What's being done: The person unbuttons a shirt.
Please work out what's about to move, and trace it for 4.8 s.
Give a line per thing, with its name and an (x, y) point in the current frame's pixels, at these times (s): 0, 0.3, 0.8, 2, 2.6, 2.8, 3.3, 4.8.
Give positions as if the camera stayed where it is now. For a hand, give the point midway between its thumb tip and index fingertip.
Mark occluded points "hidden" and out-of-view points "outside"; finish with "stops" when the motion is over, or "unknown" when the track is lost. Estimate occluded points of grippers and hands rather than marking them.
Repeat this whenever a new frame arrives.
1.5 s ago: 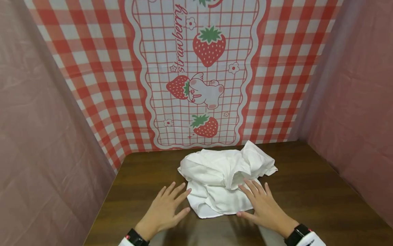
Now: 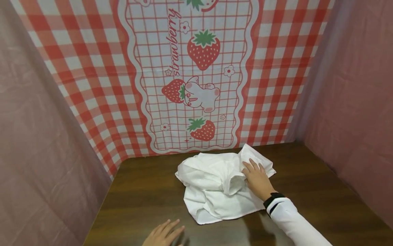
white short-sleeved shirt with blue buttons: (220, 182) (220, 184) (221, 190) (217, 208) (222, 217) (221, 209) (216, 182) (214, 197)
left hand: (188, 235) (189, 229) (201, 205) (180, 227) (156, 204) (153, 192) (160, 138) (176, 222)
right hand: (247, 176) (247, 175) (239, 175) (276, 217) (287, 201) (284, 186) (266, 132) (270, 218)

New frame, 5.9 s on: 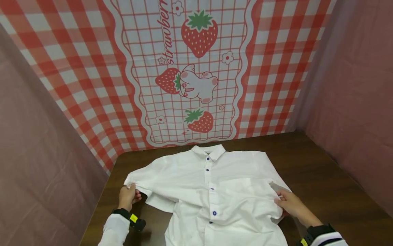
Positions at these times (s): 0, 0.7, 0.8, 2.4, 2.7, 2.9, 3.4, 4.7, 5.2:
left hand: (141, 186) (163, 182) (161, 181) unknown
right hand: (277, 198) (275, 192) (276, 190) (252, 215) (238, 222) (239, 218) (237, 230) (219, 228) (218, 233)

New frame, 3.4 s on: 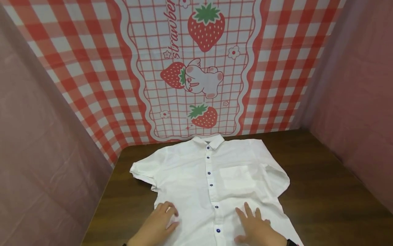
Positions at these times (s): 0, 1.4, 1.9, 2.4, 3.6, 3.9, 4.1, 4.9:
left hand: (183, 223) (211, 231) unknown
right hand: (240, 225) (222, 222) (221, 227) (225, 221) (226, 205) (229, 206) stops

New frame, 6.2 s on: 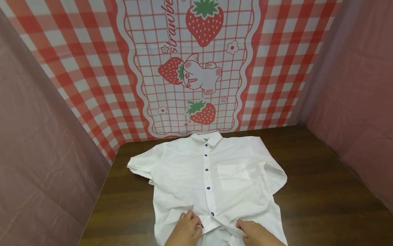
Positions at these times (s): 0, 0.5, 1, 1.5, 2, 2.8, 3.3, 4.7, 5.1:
white short-sleeved shirt with blue buttons: (211, 193) (211, 193) (211, 193) (211, 192) (211, 189) (213, 182) (213, 184) (213, 186) (213, 188)
left hand: (204, 227) (197, 224) (206, 207) (206, 208) (206, 200) (221, 186) (221, 189) (218, 194) (217, 201)
right hand: (243, 234) (244, 230) (217, 215) (217, 213) (221, 199) (224, 184) (223, 187) (229, 188) (231, 193)

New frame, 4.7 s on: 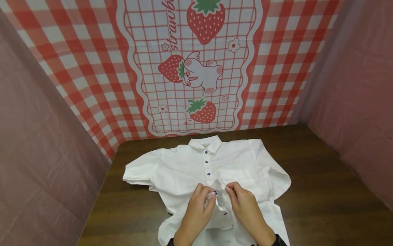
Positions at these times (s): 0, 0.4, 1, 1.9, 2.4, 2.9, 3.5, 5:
left hand: (219, 194) (217, 201) (199, 203) (192, 206) (192, 208) (193, 227) (192, 232) (219, 193)
right hand: (230, 187) (232, 192) (242, 214) (245, 202) (250, 202) (253, 216) (219, 212) (222, 191)

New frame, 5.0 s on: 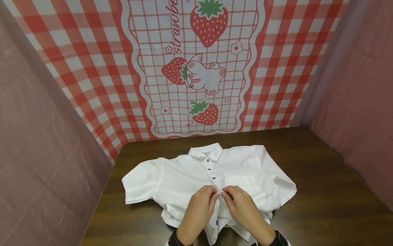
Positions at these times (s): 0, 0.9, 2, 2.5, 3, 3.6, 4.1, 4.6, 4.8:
white short-sleeved shirt with blue buttons: (216, 186) (216, 186) (216, 187) (216, 192) (217, 196) (217, 195) (217, 195) (217, 193) (218, 191)
left hand: (221, 194) (220, 194) (216, 198) (214, 217) (212, 234) (216, 231) (215, 219) (217, 201) (218, 194)
right hand: (225, 193) (224, 190) (233, 197) (241, 217) (246, 237) (228, 213) (226, 201) (228, 196) (228, 188)

